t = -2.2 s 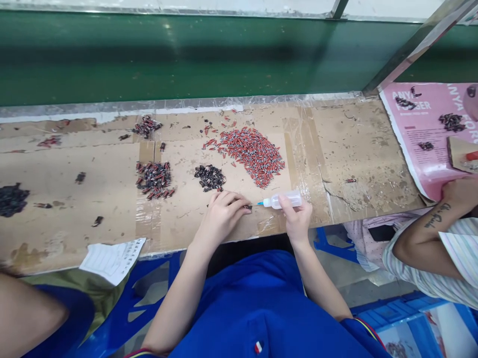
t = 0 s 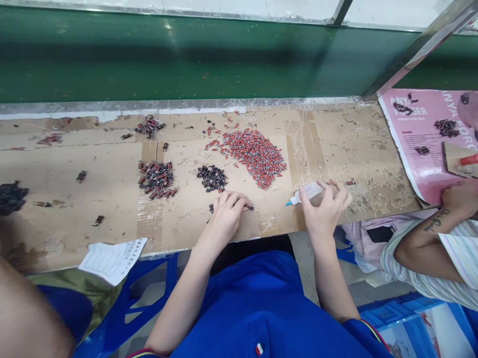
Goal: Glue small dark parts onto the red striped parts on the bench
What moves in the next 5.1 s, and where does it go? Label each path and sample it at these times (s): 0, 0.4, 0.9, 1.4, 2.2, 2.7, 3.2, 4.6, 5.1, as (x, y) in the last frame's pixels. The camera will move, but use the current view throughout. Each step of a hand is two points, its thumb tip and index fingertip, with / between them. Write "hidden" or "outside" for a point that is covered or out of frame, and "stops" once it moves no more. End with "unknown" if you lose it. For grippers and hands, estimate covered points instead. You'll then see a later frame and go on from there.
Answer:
small dark part: (250, 208) (249, 202) (244, 198) (247, 201) (249, 204) (250, 206) (251, 206) (251, 215) (254, 218)
left hand: (246, 205)/(250, 208) (244, 205)/(249, 202) (240, 202)/(244, 199) (244, 205)/(249, 201) (248, 209)/(249, 205) (248, 211)/(251, 209) (251, 210)/(251, 207) (253, 217)/(252, 213) (249, 220)/(249, 218)
right hand: (300, 189)/(311, 186) (266, 187)/(265, 188) (266, 189)/(261, 191) (255, 202)/(249, 202) (255, 206)/(251, 204) (256, 208)/(249, 207) (256, 208)/(253, 205) (256, 214)/(250, 214) (253, 224)/(256, 213)

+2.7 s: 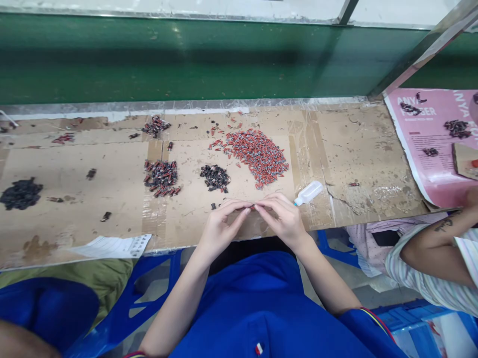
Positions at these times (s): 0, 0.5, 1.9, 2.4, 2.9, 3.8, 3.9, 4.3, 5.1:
clear glue bottle with teal nozzle: (309, 193) (309, 193) (309, 193) (309, 193) (309, 193) (308, 199) (306, 201) (284, 198) (283, 196)
small dark part: (252, 206) (252, 206) (252, 213) (255, 217) (345, 184) (353, 182) stops
left hand: (250, 211)/(253, 209) (252, 209)/(252, 206) (254, 217)/(253, 213) (250, 220)/(250, 217) (216, 200)/(216, 200) (255, 208)/(255, 202) (253, 208)/(254, 202) (252, 204)/(254, 203) (252, 203)/(254, 204)
right hand: (258, 208)/(251, 207) (257, 208)/(254, 205) (257, 214)/(251, 214) (254, 224)/(257, 213) (335, 180)/(344, 180) (308, 189)/(298, 194) (306, 188)/(296, 197) (280, 191)/(280, 199) (278, 191)/(278, 199)

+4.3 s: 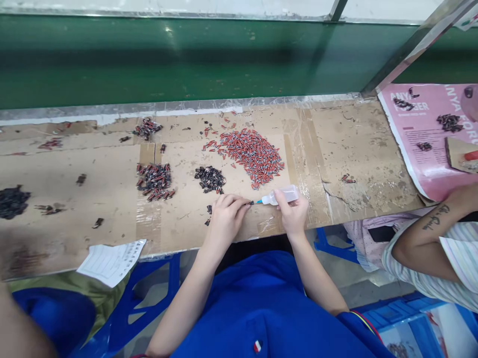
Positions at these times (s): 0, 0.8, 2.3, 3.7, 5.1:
clear glue bottle with teal nozzle: (280, 197) (278, 196) (274, 207) stops
small dark part: (251, 203) (251, 203) (250, 205) (255, 206) (285, 193)
left hand: (248, 204)/(251, 203) (248, 204)/(250, 204) (249, 192)/(253, 195) (252, 210)/(256, 208) (240, 208)/(237, 190)
right hand: (275, 190)/(276, 199) (274, 190)/(275, 198) (274, 202)/(263, 201) (259, 209)/(252, 206) (290, 194)/(288, 191)

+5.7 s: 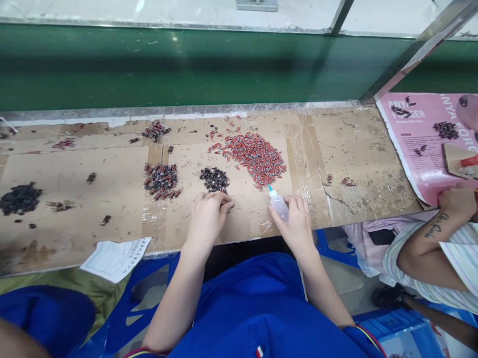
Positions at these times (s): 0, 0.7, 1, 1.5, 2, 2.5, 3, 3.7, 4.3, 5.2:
clear glue bottle with teal nozzle: (278, 204) (281, 200) (273, 199) (274, 198) (273, 199) (295, 199) (286, 190) stops
small dark part: hidden (246, 203) (247, 203) (247, 203) (247, 203) (245, 204) (228, 198) (228, 195) (235, 200) (331, 188)
left hand: (230, 202)/(231, 203) (241, 203)/(245, 205) (243, 204)/(246, 205) (243, 204)/(246, 205) (242, 204)/(245, 206) (240, 204)/(243, 205) (224, 201)/(229, 197) (228, 200)/(230, 194) (236, 205)/(239, 200) (213, 206)/(229, 205)
right hand: (270, 206)/(277, 200) (274, 197)/(276, 199) (266, 196)/(270, 201) (269, 195)/(271, 199) (269, 195)/(270, 201) (291, 200)/(298, 197) unknown

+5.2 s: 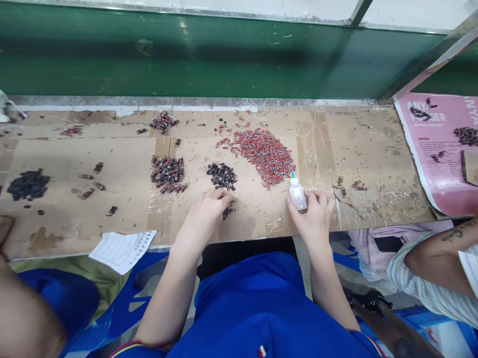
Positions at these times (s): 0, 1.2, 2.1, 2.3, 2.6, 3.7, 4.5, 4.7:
clear glue bottle with teal nozzle: (297, 194) (282, 201) (281, 201) (288, 199) (316, 195) (286, 193) stops
small dark part: hidden (253, 202) (253, 203) (253, 202) (253, 203) (256, 201) (263, 200) (263, 200)
left hand: (219, 203)/(235, 203) (248, 205)/(250, 201) (248, 204)/(251, 203) (248, 204)/(251, 202) (252, 195)/(254, 195) (251, 202)/(255, 203) (263, 204)/(261, 201) (265, 204)/(262, 201)
right hand: (290, 199)/(300, 194) (280, 197)/(282, 203) (280, 196)/(283, 203) (291, 195)/(291, 200) (308, 199)/(317, 196) (263, 198)/(260, 198) (267, 200)/(265, 201) (268, 202)/(265, 204)

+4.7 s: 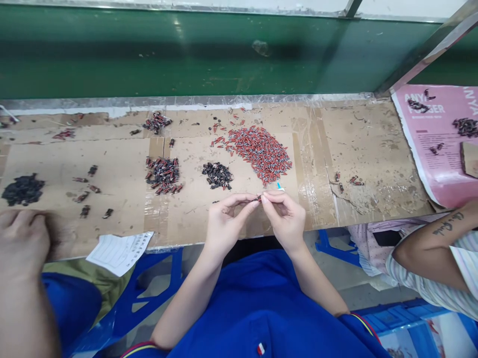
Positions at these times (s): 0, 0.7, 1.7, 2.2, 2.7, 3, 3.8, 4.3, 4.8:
clear glue bottle with teal nozzle: (281, 189) (281, 189) (296, 200) (288, 200) (286, 200) (275, 202) (275, 201) (272, 202) (284, 201)
left hand: (261, 202)/(257, 199) (267, 204)/(265, 202) (235, 200)/(242, 201) (237, 196)/(237, 199) (244, 199)/(248, 201) (241, 202)/(245, 200) (241, 202)/(245, 205) stops
right hand: (264, 200)/(260, 202) (269, 203)/(266, 202) (287, 206)/(292, 195) (285, 197)/(281, 194) (281, 195)/(281, 199) (269, 197)/(271, 202) (269, 197)/(270, 203) (266, 197)/(268, 203) (281, 196)/(281, 199)

